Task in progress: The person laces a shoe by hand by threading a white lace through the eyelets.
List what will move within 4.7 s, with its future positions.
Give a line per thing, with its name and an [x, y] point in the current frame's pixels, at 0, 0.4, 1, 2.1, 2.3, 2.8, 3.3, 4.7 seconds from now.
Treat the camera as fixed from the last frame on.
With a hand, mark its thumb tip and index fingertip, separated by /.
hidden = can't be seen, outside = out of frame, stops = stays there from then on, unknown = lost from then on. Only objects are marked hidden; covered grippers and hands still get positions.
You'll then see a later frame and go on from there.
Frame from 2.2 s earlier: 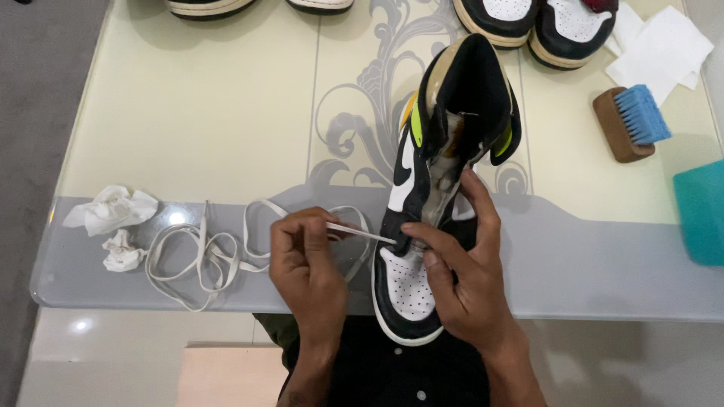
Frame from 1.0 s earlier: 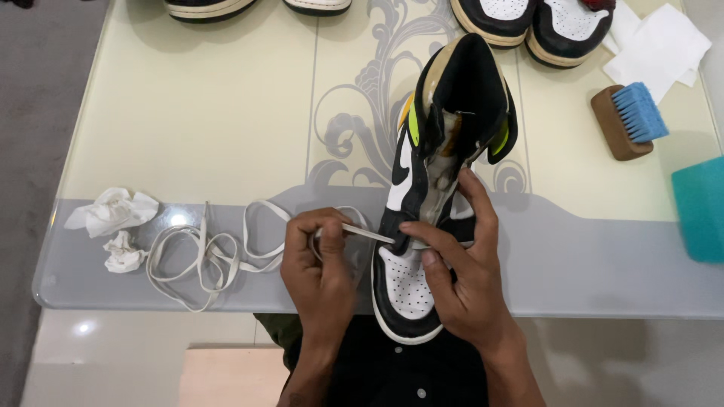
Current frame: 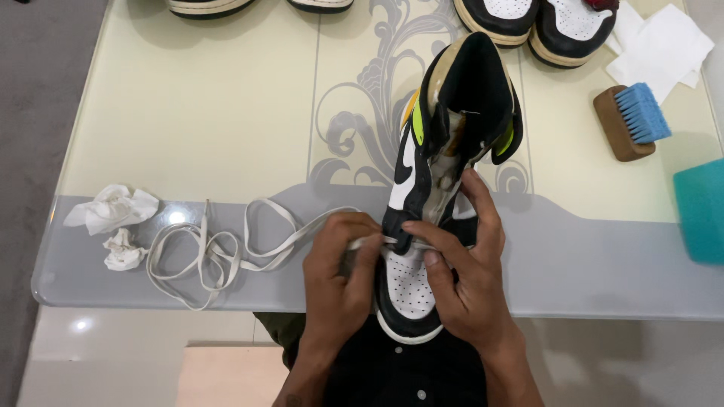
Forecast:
left hand: [376, 237]/[380, 240] [380, 238]/[380, 217] [375, 232]/[384, 227] [375, 230]/[384, 231] [362, 219]/[375, 221] [377, 223]/[381, 225] [358, 221]/[370, 229] [382, 238]/[388, 234]
right hand: [434, 249]/[409, 227] [435, 248]/[410, 226] [435, 248]/[410, 226] [434, 247]/[409, 225] [433, 246]/[407, 226] [431, 251]/[404, 237] [433, 247]/[398, 241] [399, 254]/[412, 211]

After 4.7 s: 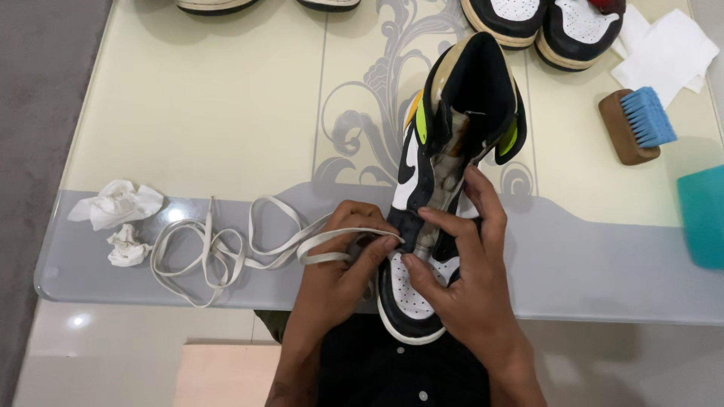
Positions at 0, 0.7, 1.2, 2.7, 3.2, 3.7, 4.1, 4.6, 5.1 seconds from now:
white shoelace: [242, 249] [243, 248] [243, 247] [242, 248] [244, 247] [246, 247] [237, 237] [244, 234] [244, 234]
left hand: [390, 238]/[396, 235] [383, 231]/[391, 231] [384, 231]/[386, 225] [377, 223]/[373, 224] [376, 222]/[376, 226] [323, 206]/[319, 215] [376, 208]/[345, 143] [383, 202]/[382, 182] [403, 212]/[393, 194]
right hand: [407, 255]/[421, 212] [406, 251]/[420, 209] [421, 246]/[423, 239] [409, 246]/[411, 246] [401, 245]/[415, 247] [405, 249]/[414, 250] [446, 232]/[451, 196] [487, 229]/[504, 166] [453, 186]/[453, 177]

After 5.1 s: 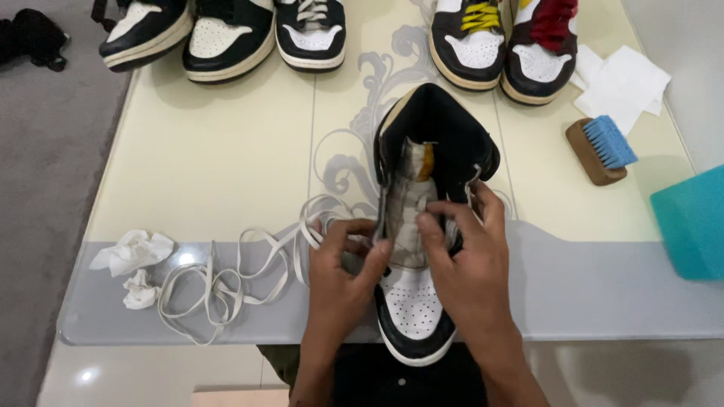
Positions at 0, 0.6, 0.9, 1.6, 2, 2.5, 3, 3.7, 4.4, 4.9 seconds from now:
black, white and neon high-top sneaker: [419, 217] [410, 220] [420, 212] [431, 212] [441, 200] [438, 207] [432, 207] [437, 207] [432, 204] [513, 181]
left hand: [385, 244]/[376, 229] [389, 242]/[379, 238] [405, 230]/[384, 222] [411, 228]/[385, 221] [377, 266]/[401, 227] [397, 283]/[401, 291] [393, 298]/[398, 300] [378, 282]/[396, 288] [404, 291]/[394, 244] [454, 273]/[444, 234]
right hand: [426, 218]/[427, 210] [443, 239]/[444, 230] [460, 281]/[518, 239] [459, 345]/[471, 345] [471, 336]/[467, 314] [456, 335]/[456, 304] [462, 314]/[464, 295] [466, 306]/[478, 271] [436, 345]/[457, 244] [555, 306]/[591, 222]

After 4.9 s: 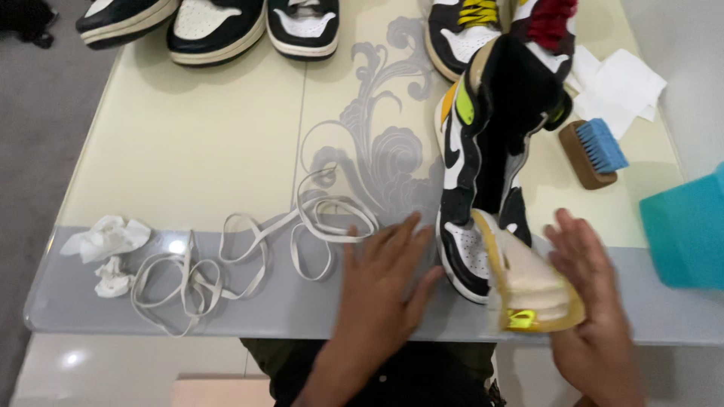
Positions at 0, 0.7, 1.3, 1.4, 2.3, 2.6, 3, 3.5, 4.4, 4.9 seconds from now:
black, white and neon high-top sneaker: [492, 175] [493, 160] stops
black, white and neon high-top sneaker: [303, 25] [303, 25] [303, 25] [303, 25] [388, 172] [388, 152] [386, 136] [371, 180] [383, 214] [386, 243]
white shoelace: [249, 251] [375, 232] [161, 238] stops
white shoelace: [305, 5] [305, 5] [305, 5] [305, 5] [305, 5] [389, 147] [388, 130] [364, 177] [382, 211] [393, 226]
left hand: [437, 270]/[428, 230] [349, 271]/[351, 242] [361, 236]/[362, 218] [397, 208]/[409, 205] [374, 230]/[370, 253] [377, 210]/[371, 232] [371, 206]/[361, 229] [355, 273]/[330, 297] [359, 277]/[328, 215] [375, 238]/[347, 175]
right hand: [537, 307]/[577, 223] [367, 293]/[382, 231] [410, 182]/[395, 194] [425, 166]/[407, 175] [406, 238]/[395, 253] [405, 217]/[396, 230] [404, 212]/[387, 237] [388, 278]/[386, 305] [404, 257]/[421, 206] [428, 243]/[459, 178]

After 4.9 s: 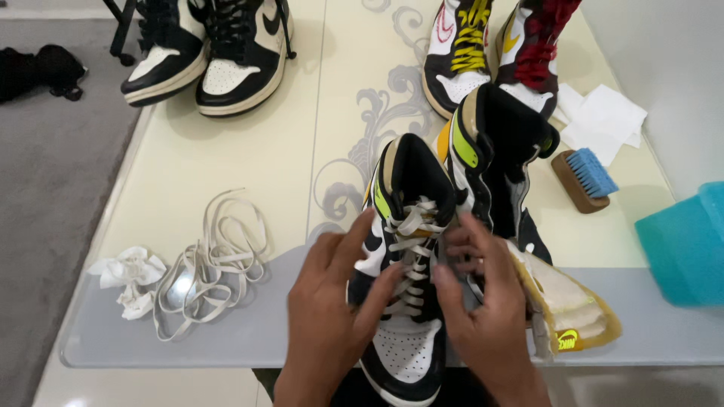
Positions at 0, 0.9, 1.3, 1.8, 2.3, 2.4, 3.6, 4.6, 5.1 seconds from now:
black, white and neon high-top sneaker: [407, 269] [394, 277] [394, 277] [394, 277] [396, 277] [397, 277] [400, 271] [405, 273] [403, 277]
white shoelace: [412, 254] [385, 254] [376, 270] [374, 288] [383, 285] [388, 286] [401, 270] [408, 275] [409, 281]
left hand: [396, 265]/[371, 213] [386, 277]/[385, 271] [378, 270]/[383, 269] [386, 288]/[372, 305] [327, 264]/[326, 310] [350, 262]/[357, 298] [381, 242]/[407, 222] [374, 250]/[408, 228] [393, 267]/[392, 254]
right hand: [441, 268]/[464, 212] [421, 251]/[420, 234] [413, 307]/[414, 303] [435, 331]/[434, 311] [415, 272]/[421, 221] [410, 270]/[422, 215] [434, 270]/[431, 240] [445, 271]/[422, 274] [422, 301]/[426, 291]

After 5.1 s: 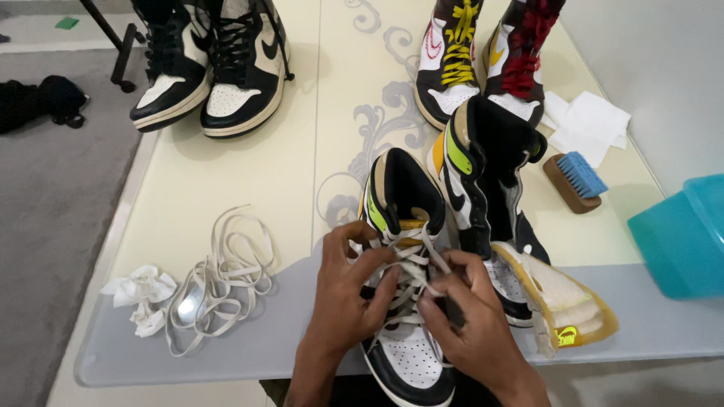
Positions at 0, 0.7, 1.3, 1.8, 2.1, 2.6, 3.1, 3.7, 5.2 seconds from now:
black, white and neon high-top sneaker: [405, 277] [402, 277] [402, 277] [411, 292] stops
white shoelace: [411, 271] [404, 278] [403, 283] [411, 303] [411, 302] [416, 302] [417, 298] stops
left hand: [395, 268]/[393, 256] [352, 255]/[346, 249] [371, 248]/[374, 247] [374, 263]/[381, 266] [384, 270]/[385, 272] [403, 266]/[390, 270] [398, 266]/[399, 253] [386, 270]/[399, 266] [430, 339]/[390, 262]
right hand: [425, 300]/[428, 291] [455, 296]/[462, 289] [404, 273]/[434, 217] [424, 284]/[445, 237] [437, 278]/[449, 248] [450, 280]/[451, 291] [454, 281]/[465, 257] [442, 269]/[454, 260] [447, 285]/[437, 287]

